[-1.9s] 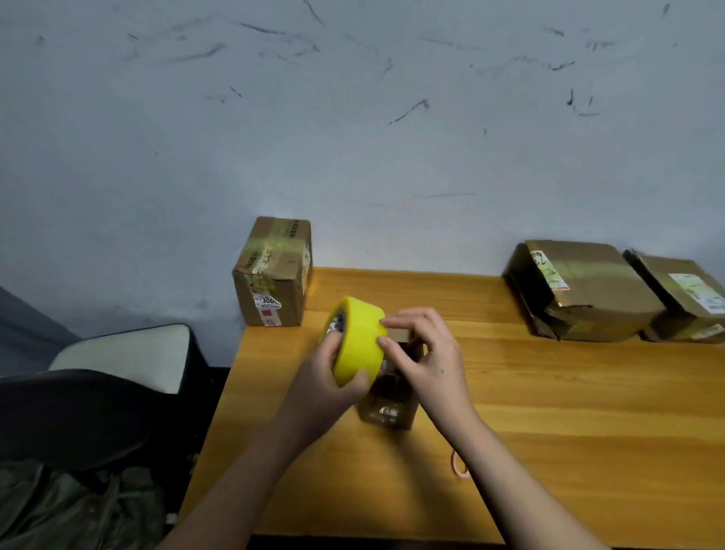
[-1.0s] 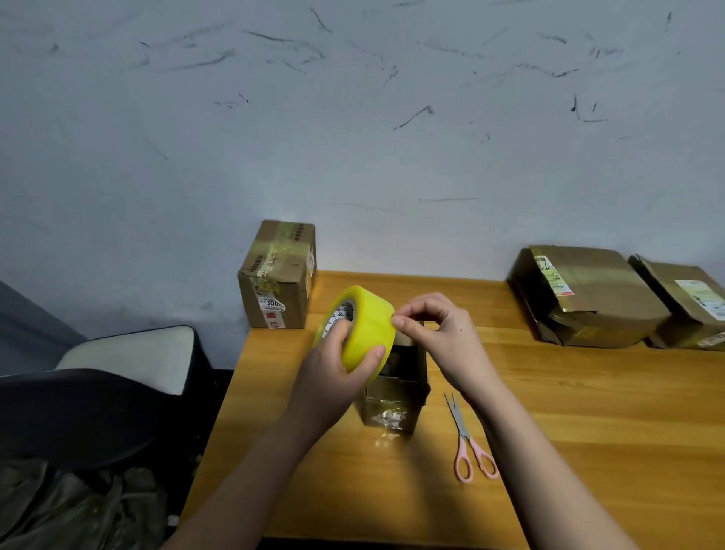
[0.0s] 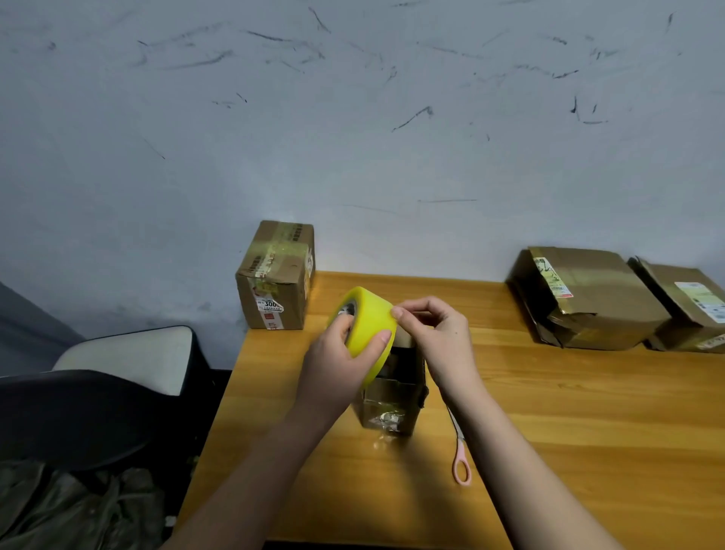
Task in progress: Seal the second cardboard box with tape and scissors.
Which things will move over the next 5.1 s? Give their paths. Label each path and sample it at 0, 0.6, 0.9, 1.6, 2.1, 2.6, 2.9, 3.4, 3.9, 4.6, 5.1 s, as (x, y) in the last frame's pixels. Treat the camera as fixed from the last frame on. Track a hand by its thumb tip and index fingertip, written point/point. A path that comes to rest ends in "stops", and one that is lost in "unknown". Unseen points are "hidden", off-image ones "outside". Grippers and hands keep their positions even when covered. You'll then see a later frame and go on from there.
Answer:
yellow tape roll: (365, 331) (357, 329) (363, 343) (329, 359) (311, 380) (300, 440) (292, 439) (298, 429) (306, 422) stops
left hand: (387, 331)/(367, 340) (383, 335)/(362, 329) (383, 338)/(367, 338) (334, 329)/(337, 342) (320, 351)/(318, 357) (312, 415)/(315, 418) (308, 408)/(284, 380) (303, 376)/(308, 386) (303, 376)/(309, 386) (296, 367)/(309, 381) (301, 365)/(313, 379)
right hand: (391, 311)/(396, 311) (388, 299)/(390, 305) (374, 308)/(390, 303) (345, 294)/(369, 282) (335, 286)/(358, 272) (301, 371)/(314, 350) (300, 372)/(313, 351) (304, 367)/(316, 346) (312, 363)/(303, 340) (468, 406)/(467, 406) (467, 450)/(487, 453)

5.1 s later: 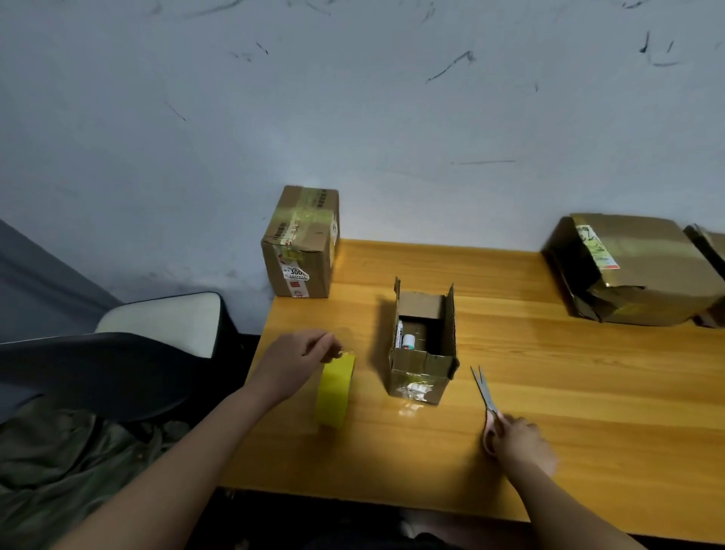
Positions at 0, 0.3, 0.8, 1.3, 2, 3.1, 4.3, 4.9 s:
yellow tape roll: (335, 389) (336, 395) (322, 393) (310, 390) (315, 396) stops
pink-handled scissors: (492, 412) (521, 408) (400, 352) (341, 372) (342, 372) (340, 359) (363, 404) (360, 397)
left hand: (329, 335)/(342, 349) (328, 339)/(340, 353) (312, 335)/(324, 350) (302, 332)/(315, 346) (303, 338)/(315, 351) (319, 395)/(284, 333) stops
right hand: (495, 422)/(515, 426) (518, 423)/(527, 438) (433, 374)/(449, 346) (370, 388)/(388, 356) (369, 376)/(381, 354) (377, 372)/(379, 344) (367, 407)/(383, 417) (321, 419)/(327, 399)

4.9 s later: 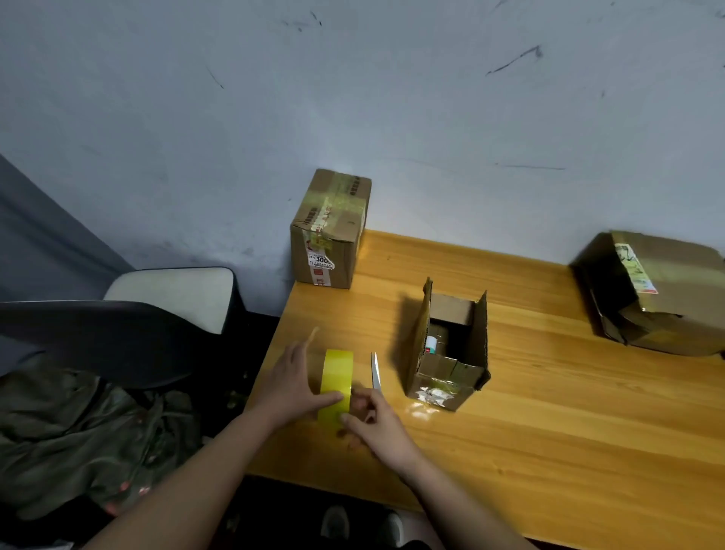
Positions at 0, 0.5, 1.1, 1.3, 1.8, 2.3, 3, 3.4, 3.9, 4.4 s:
yellow tape roll: (335, 389) (321, 379) (319, 394) (352, 404) stops
strip of clear tape: (312, 337) (274, 301) (343, 333) (378, 326) (452, 346) (458, 346) (459, 350) (466, 343) (468, 350) (472, 349)
left hand: (344, 392)/(312, 324) (313, 336)/(284, 304) (317, 319)/(342, 331) (343, 309)/(372, 333) (432, 302)/(453, 345) (443, 306)/(462, 348) (446, 292)/(446, 299) (455, 293)/(454, 298) (447, 290)/(460, 312) (457, 318)/(463, 324)
right hand: (342, 416)/(349, 396) (336, 397)/(327, 392) (341, 423)/(341, 442) (391, 385)/(384, 396) (456, 313)/(462, 329) (476, 320)/(472, 331) (477, 330)/(478, 312) (466, 338)/(475, 305) (476, 340)/(478, 315) (490, 327)/(490, 326)

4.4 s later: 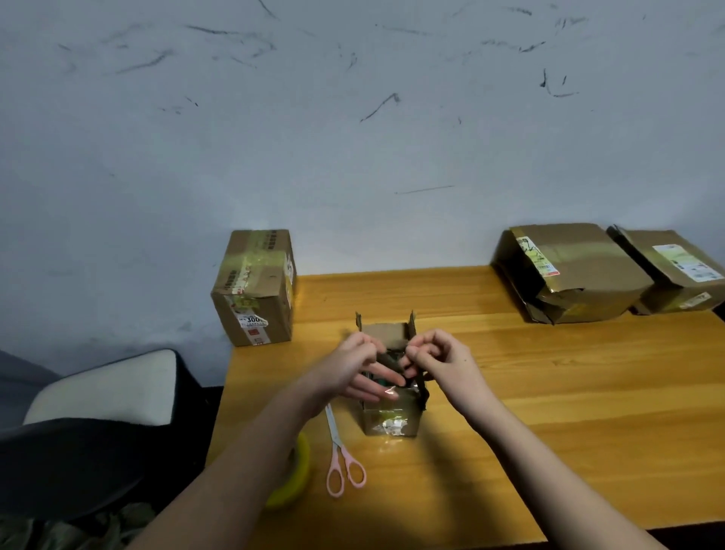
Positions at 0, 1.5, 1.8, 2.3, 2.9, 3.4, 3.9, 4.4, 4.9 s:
strip of clear tape: (398, 373) (400, 351) (400, 348) (403, 345) (393, 373) (402, 383) (403, 385) (397, 379) (398, 380)
left hand: (376, 348)/(385, 351) (384, 331)/(386, 330) (388, 330)/(391, 326) (388, 328)/(388, 317) (386, 384)/(392, 368) (381, 388)/(394, 373) (385, 387)/(405, 371) (376, 389)/(396, 359) (388, 391)/(396, 355)
right hand: (409, 348)/(409, 347) (404, 337)/(403, 339) (407, 332)/(408, 335) (410, 343)/(413, 337) (403, 371)/(404, 356) (419, 395)/(418, 377) (418, 399)/(416, 379) (416, 400)/(411, 376) (413, 399)/(407, 378)

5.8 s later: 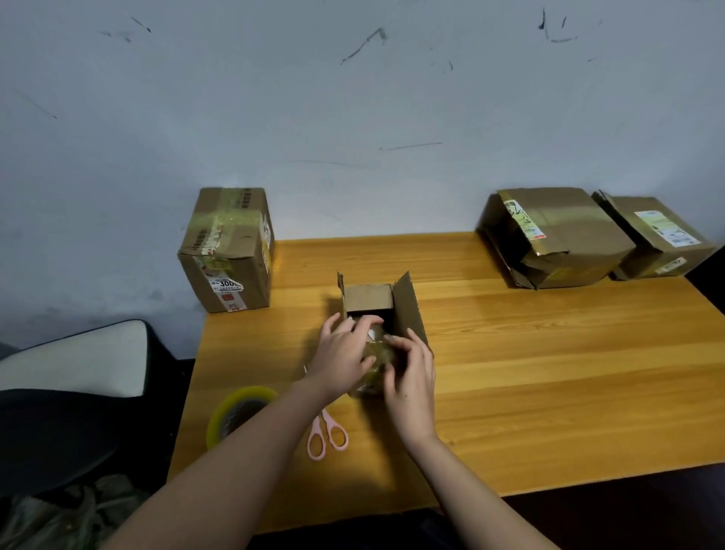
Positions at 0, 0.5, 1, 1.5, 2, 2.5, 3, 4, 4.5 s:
left hand: (373, 352)/(381, 315) (376, 343)/(381, 316) (380, 335)/(377, 319) (380, 349)/(379, 311) (376, 380)/(371, 327) (363, 359)/(374, 344) (367, 366)/(376, 345) (381, 355)/(375, 352) (370, 359)/(366, 350)
right hand: (390, 366)/(388, 338) (385, 360)/(396, 334) (384, 345)/(394, 329) (389, 361)/(396, 325) (389, 342)/(395, 326) (387, 339)/(389, 329) (387, 335)/(400, 324) (385, 342)/(393, 348) (378, 363)/(389, 356)

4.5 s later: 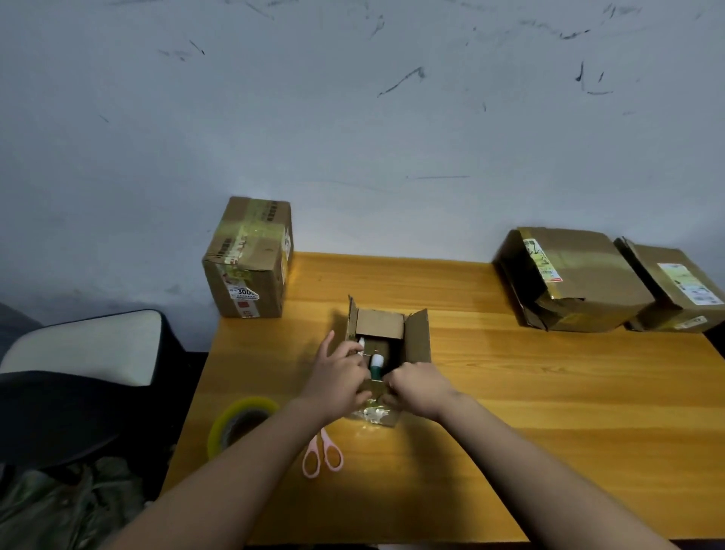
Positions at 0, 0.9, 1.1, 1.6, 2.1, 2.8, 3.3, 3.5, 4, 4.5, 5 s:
yellow tape roll: (245, 431) (245, 431) (245, 431) (245, 431) (245, 431) (245, 431) (245, 431) (245, 431) (245, 431) (246, 438) (277, 402)
small open cardboard box: (382, 361) (386, 361) (387, 361) (385, 355) (387, 351) (386, 345) (384, 345) (385, 346) (383, 350) (375, 352) (375, 352)
left hand: (373, 387)/(370, 376) (381, 373)/(376, 376) (381, 380)/(373, 380) (357, 396)/(374, 352) (339, 410)/(360, 373) (374, 369)/(375, 323) (380, 393)/(379, 344) (374, 393)/(378, 343) (334, 345)/(352, 345) (261, 455)/(265, 431) (287, 437)/(284, 400)
right hand: (381, 391)/(393, 385) (382, 372)/(390, 376) (390, 391)/(391, 376) (401, 359)/(397, 344) (405, 398)/(392, 380) (396, 374)/(406, 336) (379, 390)/(399, 343) (382, 391)/(403, 343) (399, 371)/(398, 340) (311, 398)/(301, 390) (296, 383)/(293, 354)

